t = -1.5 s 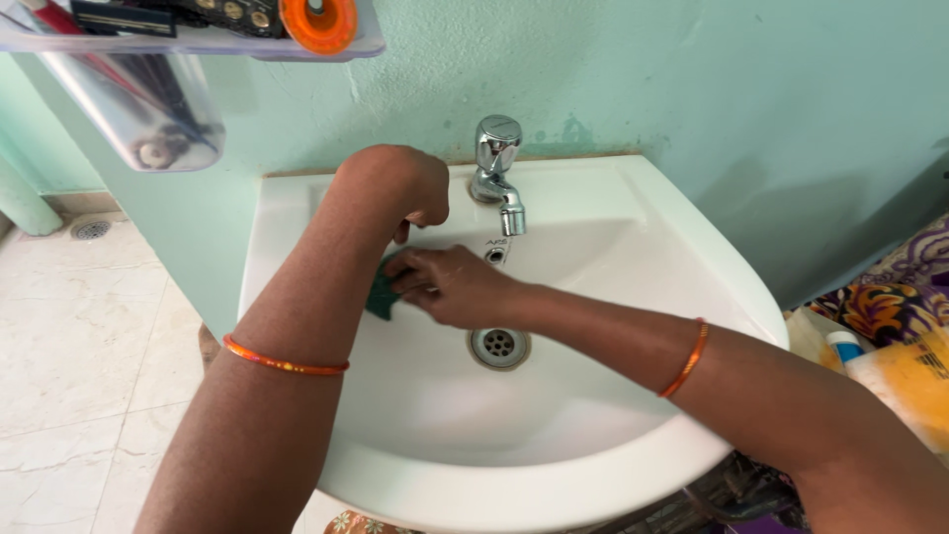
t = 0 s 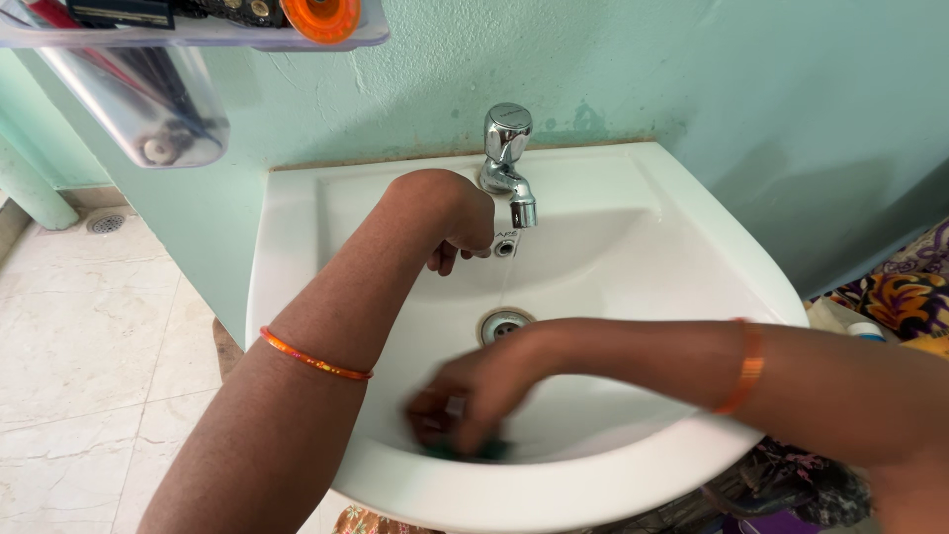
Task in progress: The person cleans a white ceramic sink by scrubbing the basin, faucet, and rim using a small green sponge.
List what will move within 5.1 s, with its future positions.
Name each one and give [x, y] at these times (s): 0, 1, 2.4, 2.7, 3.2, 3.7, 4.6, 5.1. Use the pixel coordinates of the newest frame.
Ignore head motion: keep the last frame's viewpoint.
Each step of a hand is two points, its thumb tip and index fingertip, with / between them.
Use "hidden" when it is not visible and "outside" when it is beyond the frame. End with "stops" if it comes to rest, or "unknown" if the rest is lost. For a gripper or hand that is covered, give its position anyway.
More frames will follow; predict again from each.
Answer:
small green sponge: [463, 444] [514, 287] [567, 160] [555, 174] [648, 229] [614, 278] [505, 280] [485, 300]
left hand: [475, 254]/[459, 259] [503, 210]/[469, 192] [475, 206]/[439, 198] [470, 220]/[453, 204] [469, 225]/[455, 203] [468, 231]/[453, 206] [443, 230]/[436, 231] [451, 184]/[448, 179]
right hand: [466, 451]/[445, 445] [524, 272]/[518, 276] [579, 187]/[567, 172] [584, 197]/[568, 186] [676, 223]/[670, 209] [642, 274]/[641, 274] [540, 296]/[550, 294] [404, 307]/[405, 308]

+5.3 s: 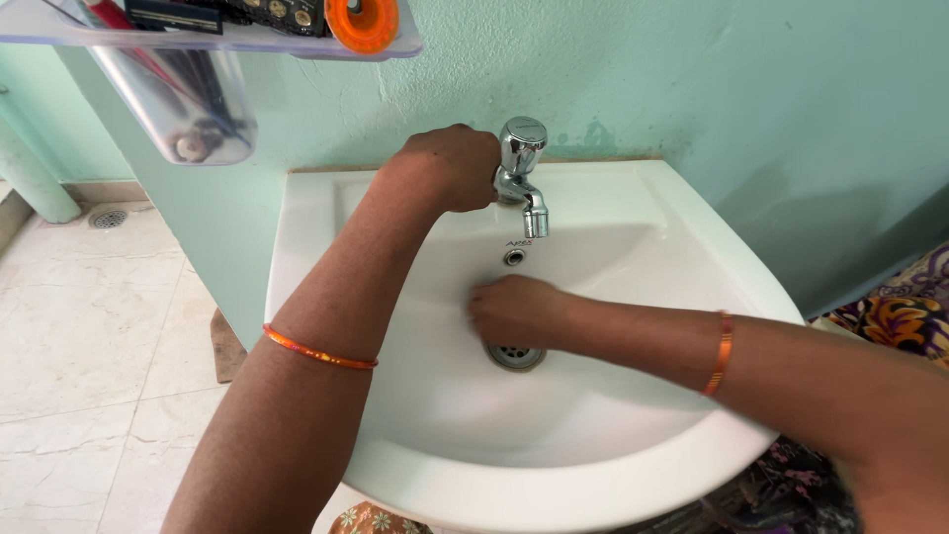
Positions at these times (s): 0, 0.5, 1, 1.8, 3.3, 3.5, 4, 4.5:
small green sponge: [492, 313] [474, 330] [421, 435] [452, 426] [544, 323] [632, 276] [584, 446] [457, 257]
left hand: [487, 202]/[476, 188] [480, 217]/[462, 206] [479, 220]/[461, 210] [474, 219]/[462, 211] [477, 254]/[465, 238] [476, 253]/[468, 238] [479, 253]/[464, 239] [479, 218]/[461, 216]
right hand: [499, 327]/[504, 326] [495, 347]/[489, 327] [432, 441]/[401, 426] [474, 420]/[451, 426] [569, 319]/[542, 314] [658, 286]/[649, 283] [589, 451]/[576, 443] [484, 307]/[485, 299]

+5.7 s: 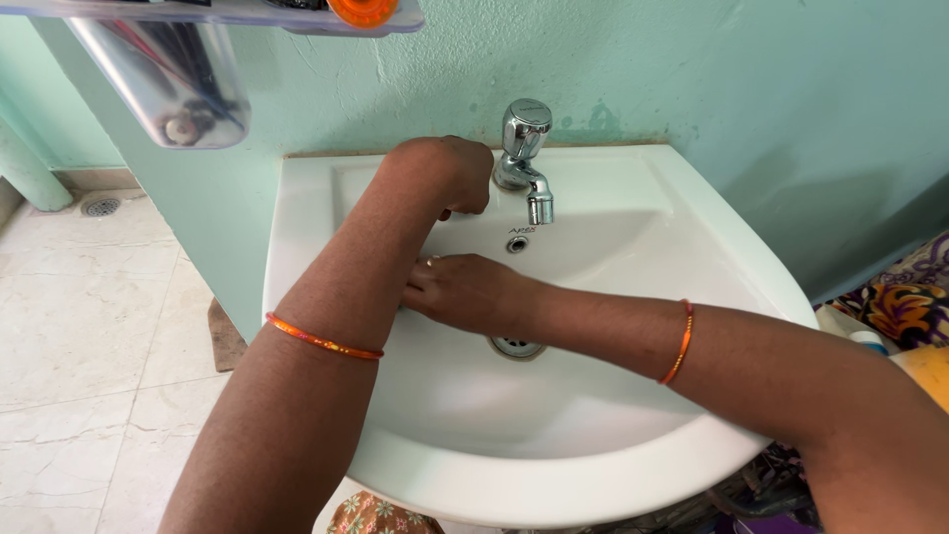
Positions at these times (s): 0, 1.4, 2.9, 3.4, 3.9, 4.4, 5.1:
small green sponge: hidden [554, 180] [425, 221] [417, 213] [516, 220] [567, 162] [591, 190]
left hand: [452, 200]/[452, 207] [486, 215]/[464, 206] [456, 213]/[432, 201] [442, 222]/[412, 196] [511, 192]/[502, 198] [493, 193]/[470, 192] [485, 232]/[474, 231]
right hand: [431, 303]/[403, 291] [569, 215]/[561, 204] [575, 206]/[555, 208] [574, 207]/[565, 204] [540, 216]/[552, 206] [555, 199]/[542, 182] [594, 211]/[615, 172]

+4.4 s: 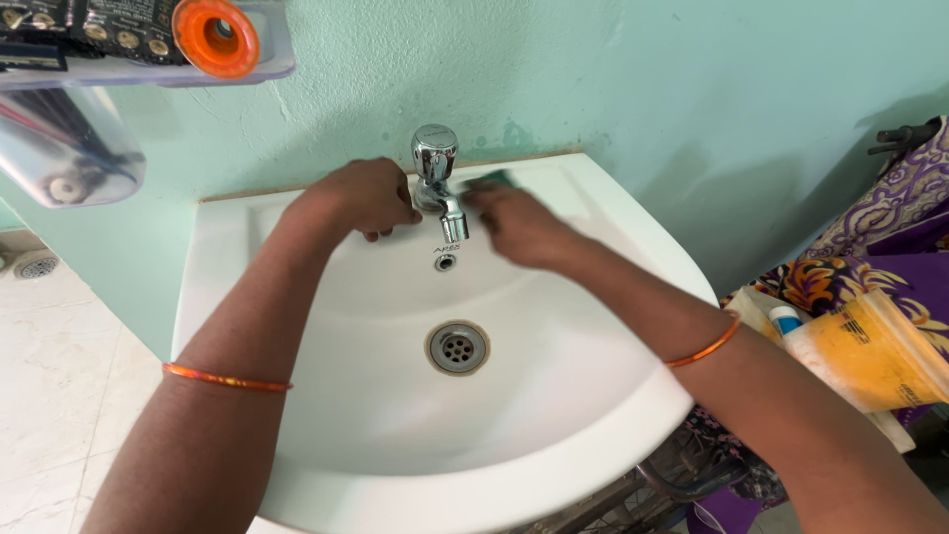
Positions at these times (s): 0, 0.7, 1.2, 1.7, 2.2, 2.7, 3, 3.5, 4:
small green sponge: [489, 184] [514, 208] [424, 269] [314, 223] [400, 270] [384, 274] [373, 280] [442, 318] [496, 256]
left hand: [416, 222]/[395, 223] [410, 261]/[401, 261] [437, 258]/[436, 256] [306, 212]/[293, 188] [402, 269]/[388, 234] [381, 277]/[363, 244] [377, 240]/[353, 240] [417, 225]/[385, 216] [400, 253]/[396, 218]
right hand: [482, 221]/[469, 205] [518, 229]/[536, 190] [460, 252]/[446, 232] [479, 255]/[468, 252] [458, 286]/[427, 273] [429, 324]/[371, 311] [424, 305]/[366, 276] [469, 333]/[448, 322] [523, 279]/[502, 256]

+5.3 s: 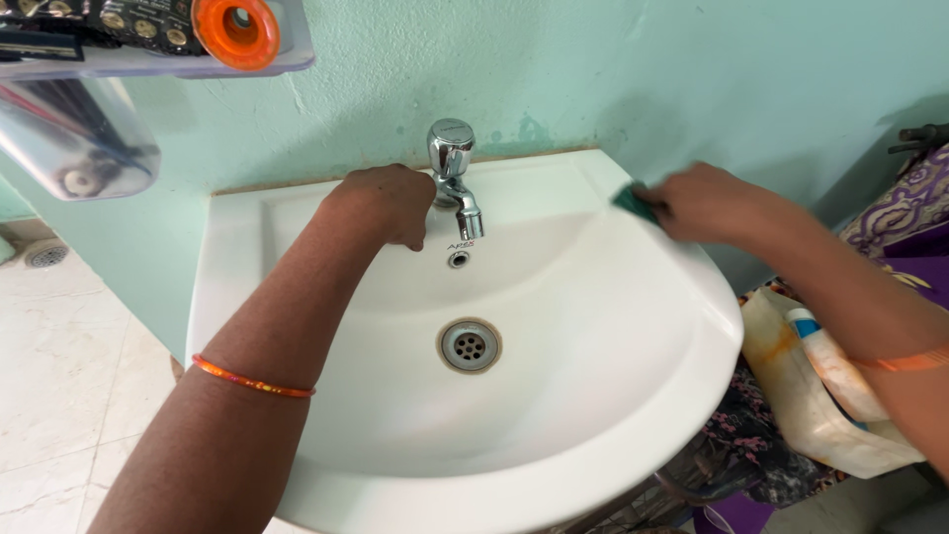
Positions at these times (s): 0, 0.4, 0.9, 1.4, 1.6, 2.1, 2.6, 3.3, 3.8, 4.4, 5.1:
small green sponge: [638, 202] [685, 339] [328, 474] [502, 336] [482, 283] [452, 295] [537, 160] [514, 188] [518, 185] [511, 226] [438, 243]
left hand: [406, 247]/[407, 217] [412, 248]/[406, 225] [415, 223]/[402, 207] [476, 162]/[465, 126] [486, 157]/[459, 134] [483, 158]/[453, 138] [470, 171]/[473, 139] [442, 174]/[454, 109] [404, 195]/[404, 185] [411, 232]/[414, 230] [439, 254]/[422, 228]
right hand: [667, 215]/[636, 194] [733, 380]/[667, 350] [370, 513]/[337, 480] [506, 340]/[484, 331] [480, 297]/[463, 267] [446, 288]/[441, 294] [557, 185]/[539, 151] [525, 226]/[494, 194] [511, 207]/[506, 182] [512, 214]/[520, 208] [498, 218]/[484, 208]

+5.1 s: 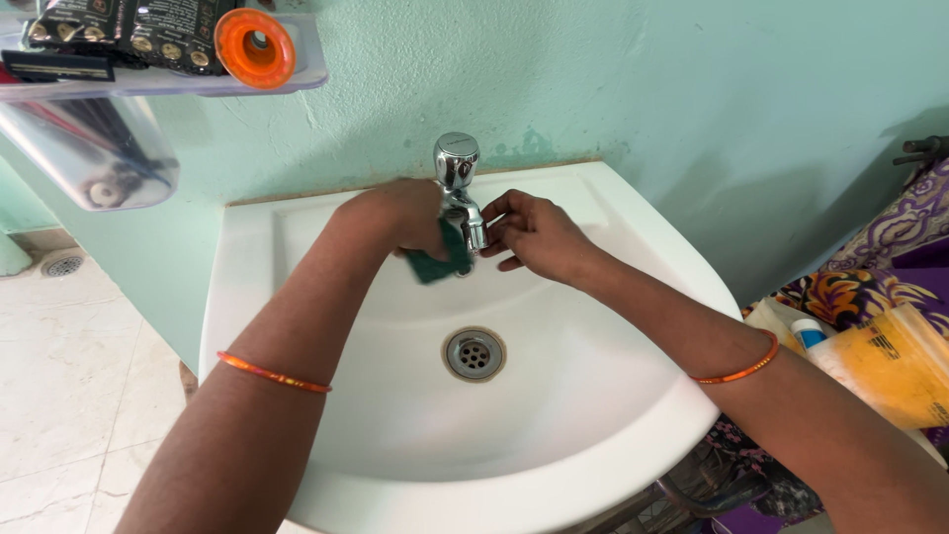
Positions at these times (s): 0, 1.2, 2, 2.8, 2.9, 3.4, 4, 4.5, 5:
small green sponge: [439, 254] [359, 262] [463, 258] [546, 195] [564, 195] [576, 220] [423, 329] [406, 327] hidden
left hand: [440, 264]/[423, 238] [386, 241]/[345, 247] [462, 242]/[416, 246] [439, 248]/[408, 236] [437, 250]/[400, 242] [423, 253]/[392, 237] [397, 239]/[383, 223] [385, 229]/[381, 214] [379, 231]/[377, 227]
right hand: [497, 229]/[484, 219] [506, 267]/[496, 269] [490, 245]/[504, 235] [567, 204]/[547, 176] [586, 202]/[572, 176] [590, 231]/[596, 227] [425, 328]/[411, 321] [436, 340]/[438, 343] [312, 363]/[303, 334]

